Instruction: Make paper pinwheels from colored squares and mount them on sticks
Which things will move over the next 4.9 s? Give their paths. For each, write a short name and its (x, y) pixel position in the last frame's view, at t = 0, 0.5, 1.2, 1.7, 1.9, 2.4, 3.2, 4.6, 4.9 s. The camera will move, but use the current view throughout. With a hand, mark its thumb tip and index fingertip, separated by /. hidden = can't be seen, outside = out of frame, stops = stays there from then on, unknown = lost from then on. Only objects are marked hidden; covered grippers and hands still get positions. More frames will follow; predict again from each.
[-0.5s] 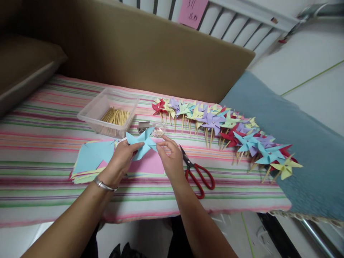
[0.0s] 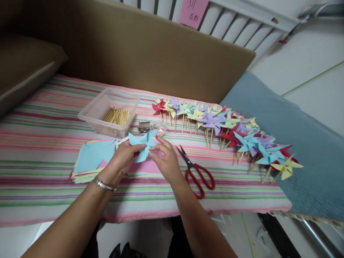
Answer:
light blue paper pinwheel: (145, 145) (145, 145) (147, 148) (147, 148) (145, 145) (143, 141) (126, 132) (97, 121) (98, 121)
left hand: (149, 145)/(145, 143) (149, 145)/(144, 145) (150, 147)/(149, 144) (151, 148)/(149, 144) (148, 144)/(145, 144) (146, 142)/(140, 144) (129, 132)/(125, 133) (100, 120)/(97, 122) (99, 120)/(99, 120)
right hand: (150, 153)/(149, 151) (151, 152)/(152, 148) (149, 153)/(150, 153) (149, 153)/(151, 153) (152, 150)/(154, 148) (149, 151)/(150, 152) (158, 148)/(158, 149) (140, 129)/(140, 129) (140, 130)/(141, 130)

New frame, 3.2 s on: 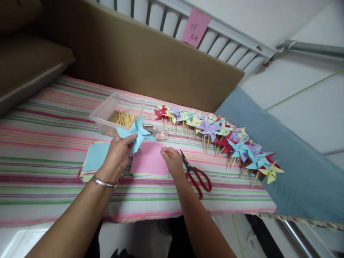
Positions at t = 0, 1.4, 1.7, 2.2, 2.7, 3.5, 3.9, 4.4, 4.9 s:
light blue paper pinwheel: (137, 134) (113, 123) (113, 123) (115, 124) (115, 124) (143, 137) (152, 143) (156, 150) (156, 150)
small metal pin: hidden hidden hidden hidden hidden (167, 149) (164, 151) (158, 152) (158, 152)
left hand: (140, 134)/(136, 135) (116, 122)/(112, 123) (116, 122)/(114, 121) (118, 122)/(115, 121) (116, 124)/(113, 122) (146, 137)/(141, 136) (154, 144)/(148, 146) (160, 148)/(157, 145) (160, 148)/(158, 145)
right hand: (162, 150)/(162, 151) (144, 132)/(143, 132) (144, 133)/(145, 133) (140, 132)/(142, 131) (141, 129)/(142, 132) (168, 148)/(167, 149) (166, 151)/(164, 152) (160, 152)/(158, 152) (159, 153)/(158, 152)

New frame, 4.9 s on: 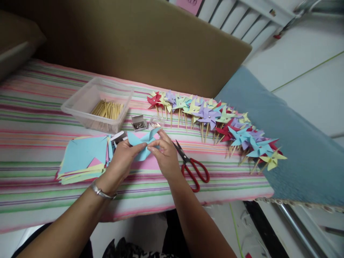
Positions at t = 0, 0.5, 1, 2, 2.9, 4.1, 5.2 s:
small metal pin: (147, 146) (148, 146) (149, 146) hidden (149, 146) (144, 140) (149, 147)
right hand: (149, 147)/(147, 147) (149, 147)/(148, 147) (149, 148)/(150, 148) (151, 147)/(152, 147) (152, 147)/(153, 139) (157, 142)/(154, 143) (152, 142)/(155, 147)

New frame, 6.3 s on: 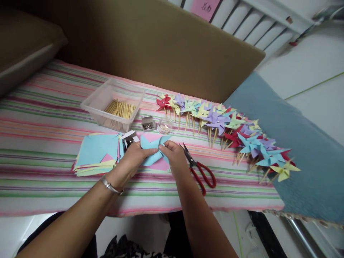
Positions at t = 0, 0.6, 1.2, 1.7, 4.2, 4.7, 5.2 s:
light blue paper pinwheel: (156, 149) (158, 148) (157, 147) (157, 147) (91, 136) (83, 130) (100, 129)
left hand: (161, 149)/(159, 144) (160, 150)/(159, 150) (159, 148)/(156, 152) (158, 147)/(157, 150) (86, 137)/(101, 130) (76, 130)/(92, 120) (95, 128)/(108, 122)
right hand: (159, 146)/(161, 150) (160, 147)/(160, 150) (160, 146)/(160, 147) (159, 148)/(160, 149) (114, 110)/(111, 111) unknown

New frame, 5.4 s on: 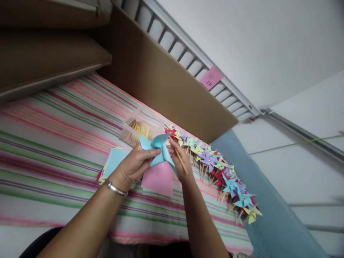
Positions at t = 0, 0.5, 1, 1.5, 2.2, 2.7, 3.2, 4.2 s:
light blue paper pinwheel: (161, 150) (171, 151) (187, 174) (185, 170) stops
wooden stick: (179, 158) (171, 173) (179, 164) (177, 167) hidden hidden hidden hidden
left hand: (163, 149)/(163, 146) (172, 152)/(167, 153) (179, 173)/(178, 172) (177, 167)/(179, 166) (177, 164)/(180, 166) (177, 165)/(180, 166) (176, 165)/(180, 166) (179, 165)/(179, 165)
right hand: (171, 151)/(168, 141) (170, 169)/(166, 168) (178, 168)/(176, 165) (179, 168)/(174, 162) (181, 170)/(177, 176) (181, 170)/(176, 176) (180, 170)/(176, 173) (179, 170)/(177, 171)

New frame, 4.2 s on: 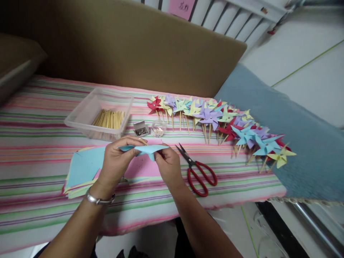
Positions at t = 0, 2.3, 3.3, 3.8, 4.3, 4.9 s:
light blue paper pinwheel: (147, 150) (136, 124) (173, 105) stops
wooden stick: hidden (147, 137) (173, 123) stops
left hand: (143, 146)/(144, 147) (128, 133)/(119, 124) (123, 131)/(120, 126) (100, 125)/(99, 122) (43, 126)/(36, 148) outside
right hand: (153, 150)/(150, 152) (153, 149)/(153, 150) (173, 125)/(174, 125) (175, 126)/(175, 126) (142, 148)/(139, 147) (102, 174)/(104, 160)

